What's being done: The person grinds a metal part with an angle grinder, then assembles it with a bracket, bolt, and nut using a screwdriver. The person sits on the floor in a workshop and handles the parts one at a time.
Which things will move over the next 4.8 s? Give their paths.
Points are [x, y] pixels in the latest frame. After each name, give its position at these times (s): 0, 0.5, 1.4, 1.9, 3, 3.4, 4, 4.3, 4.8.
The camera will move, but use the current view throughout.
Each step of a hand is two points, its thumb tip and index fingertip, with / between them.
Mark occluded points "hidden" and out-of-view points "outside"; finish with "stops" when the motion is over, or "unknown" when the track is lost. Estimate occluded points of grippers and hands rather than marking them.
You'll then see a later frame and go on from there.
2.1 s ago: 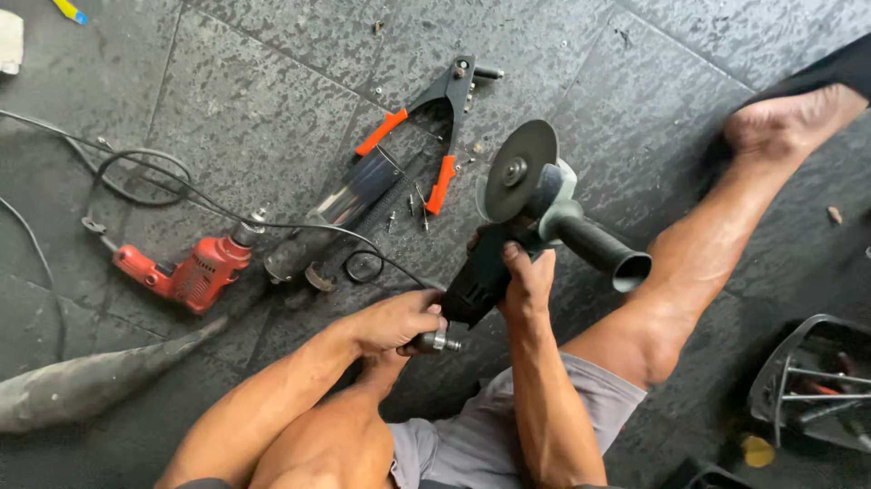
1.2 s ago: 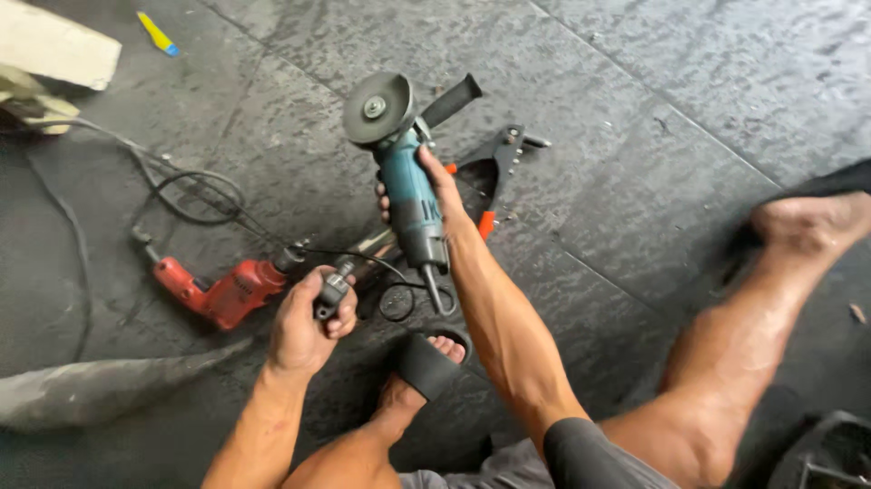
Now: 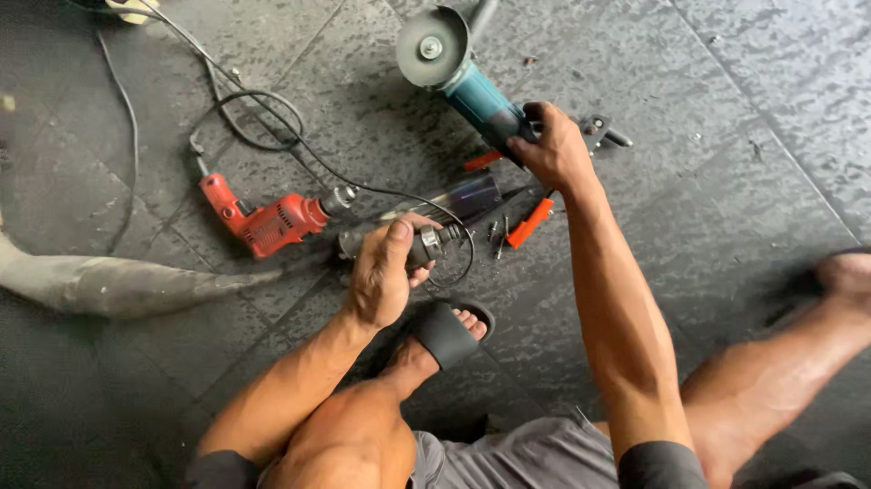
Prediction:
short metal pivot piece with grooved stud: [429, 243] hidden hidden hidden outside outside outside outside outside
left hand: [405, 226]/[437, 239] [490, 325]/[496, 329] outside outside outside outside outside outside outside
right hand: [508, 137]/[527, 102] [612, 387]/[623, 368] outside outside outside outside outside outside outside

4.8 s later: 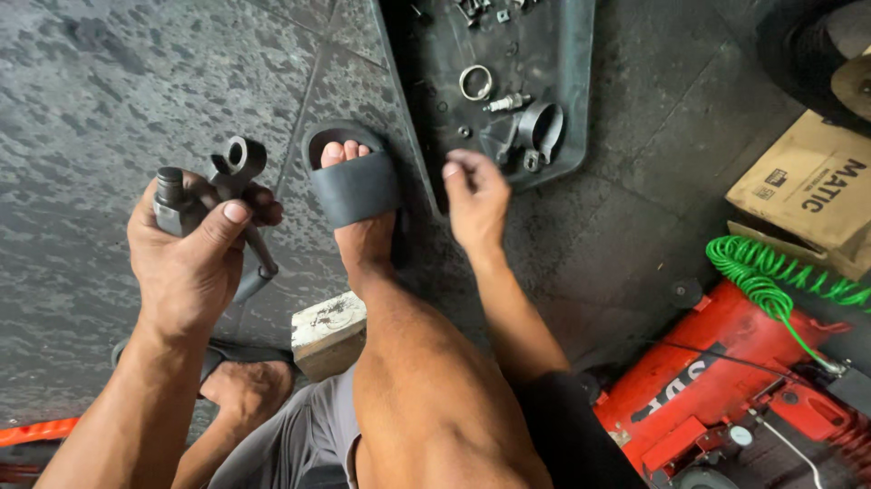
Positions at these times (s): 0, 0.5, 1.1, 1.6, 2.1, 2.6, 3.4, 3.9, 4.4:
short metal pivot piece with grooved stud: [174, 206] [205, 202] [202, 202] [225, 252] [222, 476] outside outside outside outside
black kick-start lever with ring end: [242, 211] [267, 211] [262, 211] [218, 299] outside outside outside outside outside
left hand: [237, 205]/[212, 197] [263, 204]/[239, 198] [264, 202]/[242, 196] [298, 261]/[268, 245] outside/[283, 473] outside outside outside outside
right hand: [451, 168]/[454, 155] [448, 129]/[454, 113] [427, 98]/[421, 82] [458, 149]/[465, 137] outside outside outside outside outside

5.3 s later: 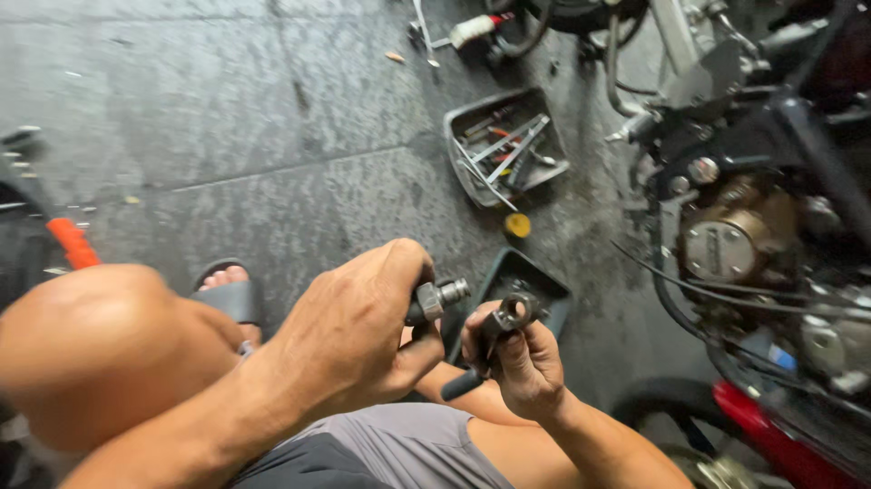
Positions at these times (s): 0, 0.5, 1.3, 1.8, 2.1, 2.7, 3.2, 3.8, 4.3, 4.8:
short metal pivot piece with grooved stud: [433, 300] [423, 295] [453, 306] [451, 304] [452, 309] [433, 313] [439, 289] [455, 268] [432, 269] [392, 254]
black kick-start lever with ring end: [490, 337] [455, 321] [462, 320] [459, 321] [455, 321] [439, 318] [452, 303] [464, 287] [469, 287] [476, 320]
left hand: [428, 327]/[417, 280] [391, 325]/[422, 281] [419, 318]/[464, 283] [421, 309]/[461, 279] [411, 316]/[456, 284] [395, 301]/[405, 283] [415, 252]/[399, 258] [431, 230]/[416, 235] [408, 298]/[386, 278] [436, 255]/[422, 269]
right hand: [514, 342]/[475, 321] [461, 331]/[421, 323] [464, 326]/[421, 318] [461, 329]/[420, 318] [456, 330]/[421, 319] [429, 333]/[420, 318] [443, 316]/[438, 305] [453, 297]/[453, 291] [457, 297]/[459, 289] [469, 327]/[460, 303]

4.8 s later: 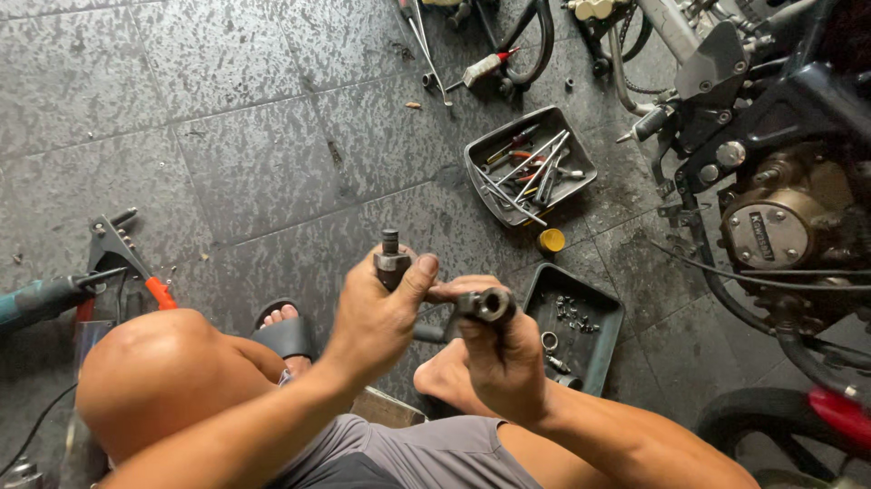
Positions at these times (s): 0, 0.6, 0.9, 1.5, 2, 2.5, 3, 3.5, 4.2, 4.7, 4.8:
short metal pivot piece with grooved stud: [392, 262] [417, 274] [404, 270] [400, 270] [397, 270] [406, 279] [432, 277] [474, 247] [455, 268] [458, 275] [457, 276]
black kick-start lever with ring end: [470, 312] [438, 326] [412, 324] [414, 294] [420, 304] [425, 309] [441, 294] [472, 283] [459, 318] [462, 326] [460, 327]
small metal retaining clip: hidden hidden [535, 365] [535, 365] [537, 353] [538, 341] [532, 332] [541, 218] [466, 245] [472, 256] [469, 258]
left hand: [431, 258]/[424, 275] [447, 280]/[444, 288] [431, 280]/[422, 290] [408, 283]/[401, 283] [417, 293]/[410, 291] [430, 300]/[421, 301] [459, 294]/[448, 290] [502, 264]/[473, 264] [486, 286]/[463, 292] stops
right hand: [463, 319]/[453, 298] [511, 343]/[515, 298] [634, 361]/[635, 350] [537, 378]/[540, 375] [525, 351]/[531, 350] [529, 344]/[534, 343] [525, 340]/[529, 340] [563, 239]/[559, 235] [497, 257]/[499, 248] [502, 265]/[501, 254] [498, 265]/[497, 258]

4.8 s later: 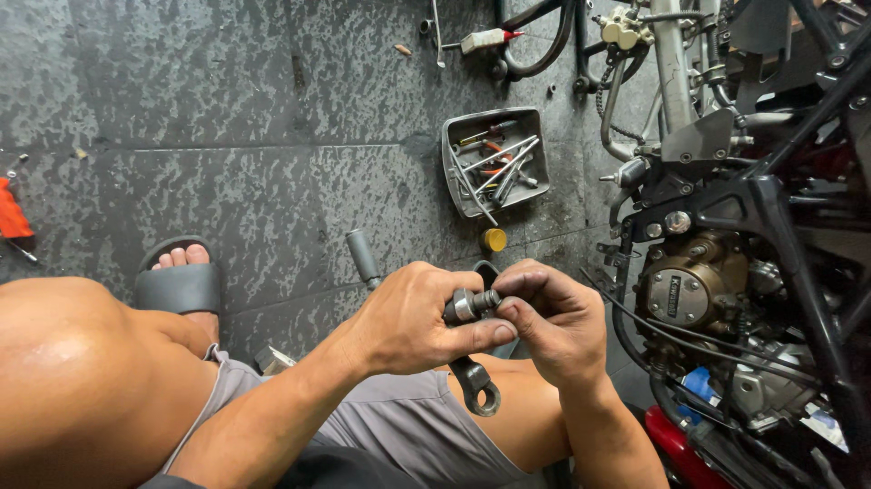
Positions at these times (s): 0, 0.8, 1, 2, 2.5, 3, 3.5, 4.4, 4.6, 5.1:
short metal pivot piece with grooved stud: [465, 306] [464, 303] [464, 308] [467, 322] [462, 317] [457, 312] [465, 299] [469, 292] [471, 299] [469, 347]
black kick-start lever with ring end: [459, 364] [442, 357] [442, 360] [429, 367] [431, 364] [432, 362] [439, 345] [439, 340] [443, 353] [429, 395]
small metal retaining clip: [495, 297] [490, 300] [490, 303] [486, 311] [482, 309] hidden hidden hidden hidden hidden
left hand: [507, 335]/[462, 328] [483, 311]/[475, 337] [482, 311]/[469, 339] [469, 316]/[430, 338] [463, 298]/[453, 341] [453, 281]/[452, 339] [462, 275]/[454, 319] [461, 275]/[447, 301] [470, 301]/[446, 320] [477, 355]/[480, 359]
right hand: [504, 300]/[502, 290] [496, 304]/[484, 303] [493, 306]/[479, 307] [481, 304]/[469, 316] [479, 310]/[467, 308] [478, 322]/[487, 309] [487, 302]/[479, 293] [527, 273]/[511, 276] [498, 316]/[496, 285] [483, 363]/[487, 337]

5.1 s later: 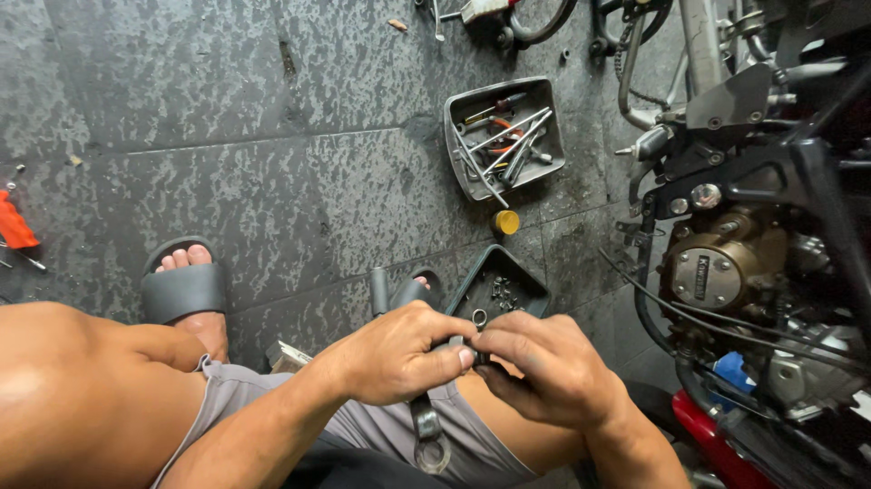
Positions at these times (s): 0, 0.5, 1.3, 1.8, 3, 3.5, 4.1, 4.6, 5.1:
short metal pivot piece with grooved stud: [463, 348] [454, 349] [436, 248] [430, 216] [433, 250] [457, 305] [459, 337] [462, 327] [465, 328]
black kick-start lever with ring end: [419, 401] [412, 393] hidden hidden [398, 219] [428, 346] [419, 369] [428, 352] [427, 358]
small yellow and black screwdriver: [501, 159] [501, 159] hidden hidden [530, 158] [613, 219] [582, 359] [568, 376] [561, 393]
left hand: [470, 358]/[477, 359] [467, 365]/[485, 343] [442, 248]/[444, 248] [447, 220]/[444, 212] [449, 258]/[445, 248] [474, 315]/[468, 305] [477, 349]/[464, 339] [482, 338]/[462, 311] [484, 340]/[465, 313]
right hand: [480, 364]/[479, 339] [482, 372]/[483, 340] [485, 172]/[491, 169] [490, 178]/[491, 178] [524, 151]/[523, 153] [587, 211]/[581, 207] [551, 361]/[534, 334] [528, 360]/[525, 340] [514, 363]/[524, 343]

